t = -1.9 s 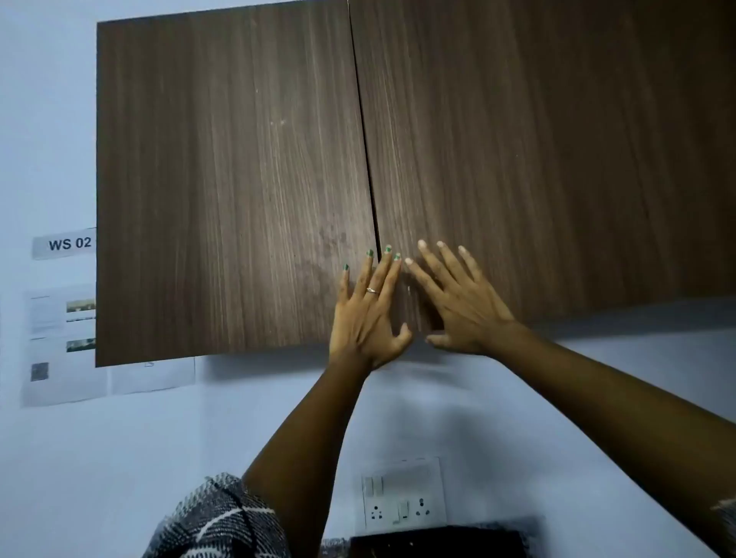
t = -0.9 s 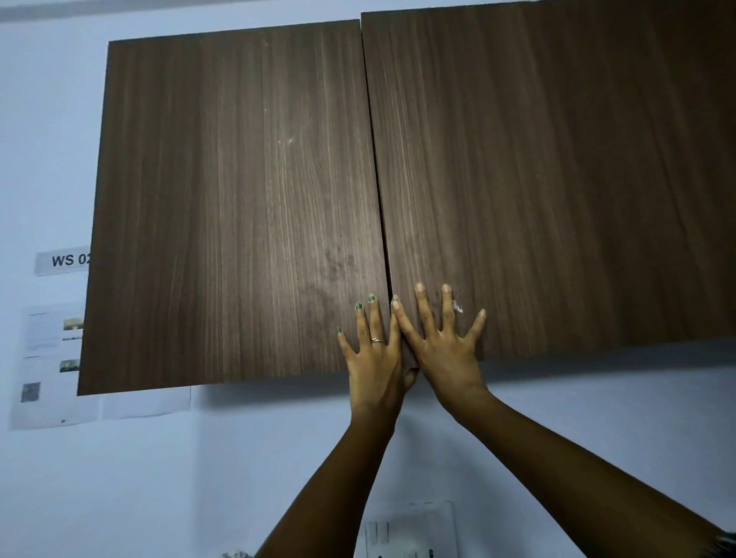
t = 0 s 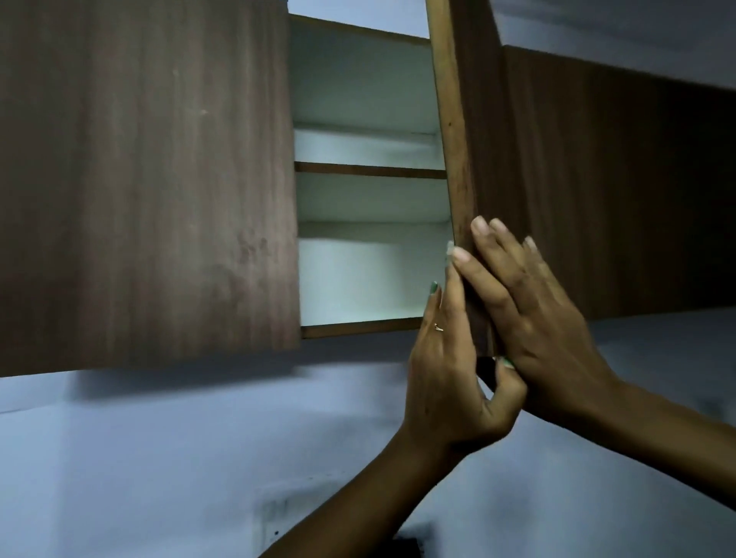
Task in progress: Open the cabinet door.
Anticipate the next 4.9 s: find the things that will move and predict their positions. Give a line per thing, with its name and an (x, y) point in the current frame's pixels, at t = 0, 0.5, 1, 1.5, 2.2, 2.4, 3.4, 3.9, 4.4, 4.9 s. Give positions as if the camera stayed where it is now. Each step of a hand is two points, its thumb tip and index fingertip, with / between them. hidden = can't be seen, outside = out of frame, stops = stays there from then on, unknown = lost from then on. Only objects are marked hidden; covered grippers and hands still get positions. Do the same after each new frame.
wooden cabinet door, right-hinged: (483, 161) (605, 123) (686, 105) (697, 103) outside (710, 134) (519, 119) stops
wooden cabinet door, left-hinged: (144, 178) (144, 178) (144, 178) (144, 178) (144, 178) (144, 178) (144, 178) (167, 183) (156, 163) (13, 60)
left hand: (506, 352)/(453, 258) outside/(695, 230) outside outside outside (587, 373)/(589, 351) (295, 357)/(287, 287) (280, 342)/(282, 294) (273, 353)/(270, 294) (229, 361)/(212, 281)
right hand: (455, 327)/(459, 246) (709, 307)/(715, 222) outside outside outside (641, 343)/(641, 340) (282, 320)/(324, 275) (285, 314)/(309, 311) (277, 321)/(302, 302) (221, 320)/(268, 294)

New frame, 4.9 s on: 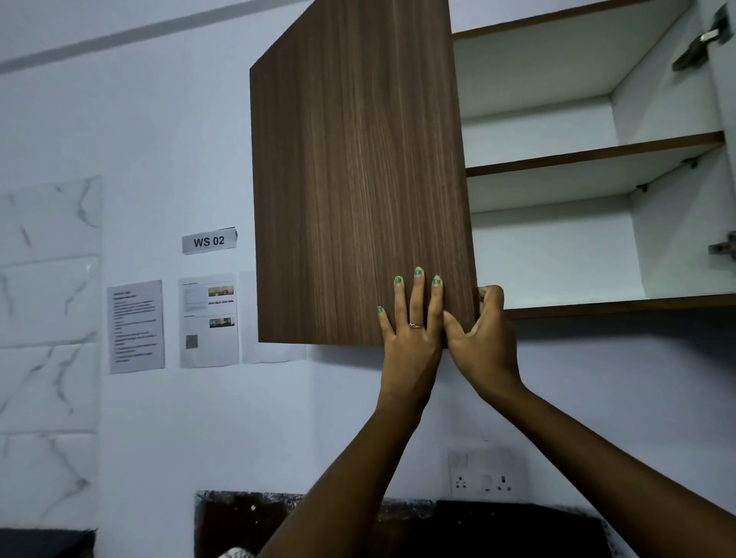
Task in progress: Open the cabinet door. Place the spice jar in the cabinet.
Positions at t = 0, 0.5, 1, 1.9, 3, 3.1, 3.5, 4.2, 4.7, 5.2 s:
wooden cabinet door, left-hinged: (359, 173) (241, 147) outside (3, 148) hidden hidden hidden hidden hidden hidden
left hand: (437, 339)/(431, 282) (340, 345)/(309, 279) (46, 403)/outside outside outside outside outside outside outside outside/(504, 540)
right hand: (439, 310)/(469, 290) (302, 327)/(341, 297) outside/(29, 279) outside outside outside outside outside outside outside/(526, 514)

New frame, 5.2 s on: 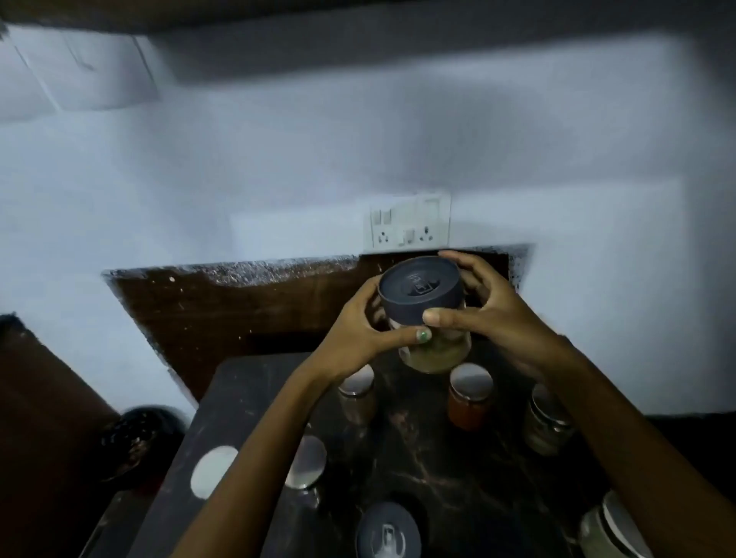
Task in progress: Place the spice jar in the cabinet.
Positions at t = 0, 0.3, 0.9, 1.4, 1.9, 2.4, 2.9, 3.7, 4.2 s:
garam masala jar with grey lid: (427, 314) (356, 206) (301, 77) (277, 20) outside outside outside outside outside
left hand: (419, 336)/(406, 279) (351, 206)/(336, 160) (303, 63)/outside (285, 101)/outside (227, 44)/outside outside outside (81, 18)/outside (219, 186)/(189, 126)
right hand: (429, 322)/(436, 252) (364, 190)/(384, 133) (246, 157)/(352, 12) (276, 116)/(335, 28) (157, 65)/outside outside outside (93, 17)/outside (230, 190)/(214, 131)

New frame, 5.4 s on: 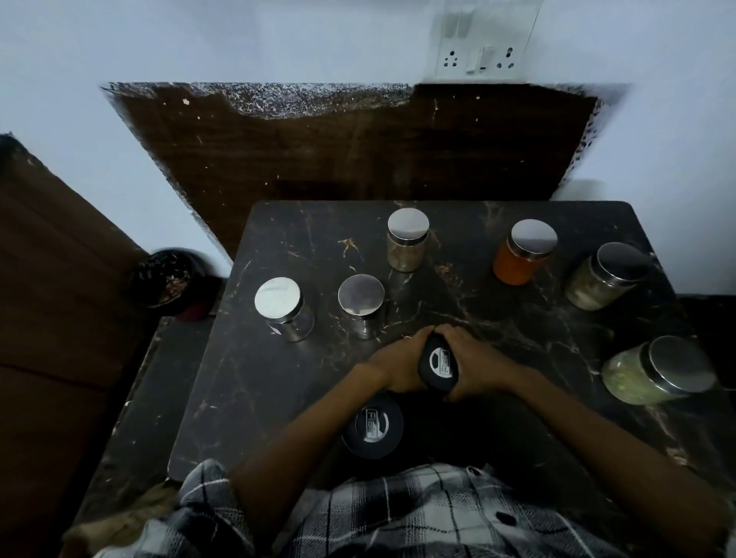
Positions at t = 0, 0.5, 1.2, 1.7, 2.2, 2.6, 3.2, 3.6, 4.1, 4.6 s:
black pepper jar with grey lid: (438, 364) (476, 219) hidden hidden hidden hidden hidden hidden outside outside
left hand: (432, 389)/(432, 321) (459, 260)/(467, 197) unknown
right hand: (444, 401)/(430, 328) (472, 273)/(460, 189) unknown

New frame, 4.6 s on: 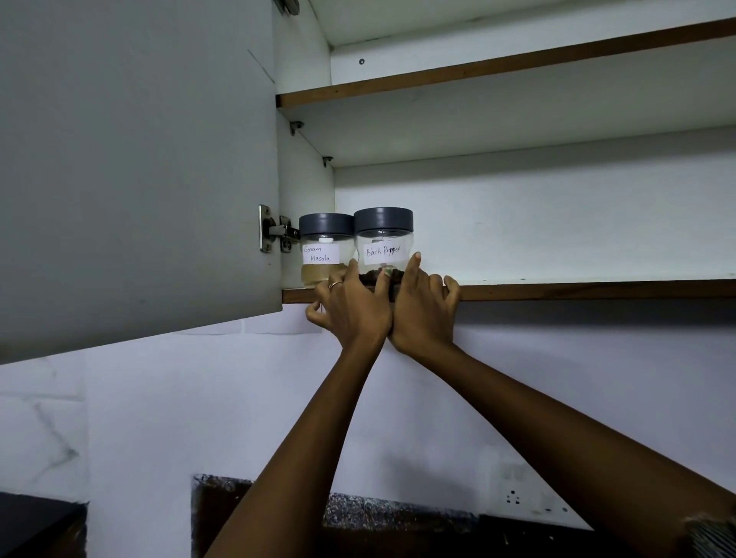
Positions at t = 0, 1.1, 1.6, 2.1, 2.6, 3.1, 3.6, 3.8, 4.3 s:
coriander powder jar with grey lid: hidden hidden hidden outside outside (724, 461) (732, 388) outside outside
left hand: (378, 266)/(352, 258) outside unknown
right hand: (382, 301)/(420, 249) outside unknown

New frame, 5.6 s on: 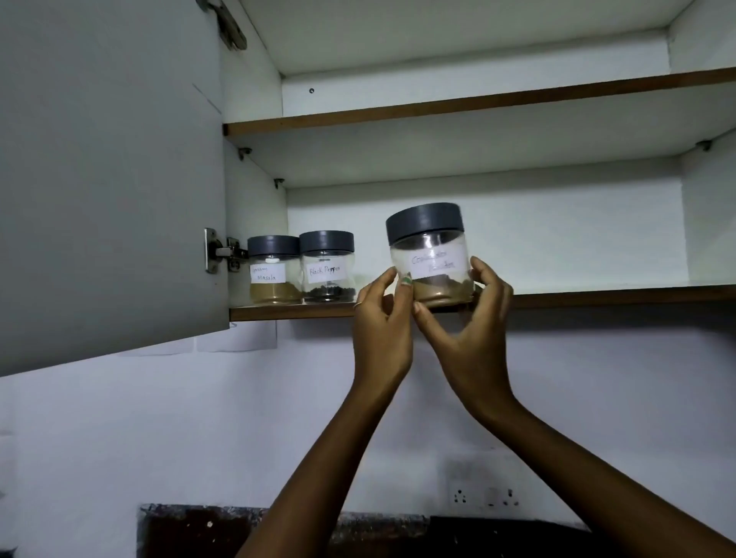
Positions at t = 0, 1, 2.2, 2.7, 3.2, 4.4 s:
coriander powder jar with grey lid: (431, 257) (381, 261) hidden hidden hidden (399, 269)
steel-lidded jar of green spice: outside outside outside outside outside (489, 417)
left hand: (404, 277)/(402, 264) (374, 285)/(361, 264) outside unknown
right hand: (415, 306)/(469, 259) (375, 306)/(409, 266) outside outside outside (503, 455)/(525, 399)

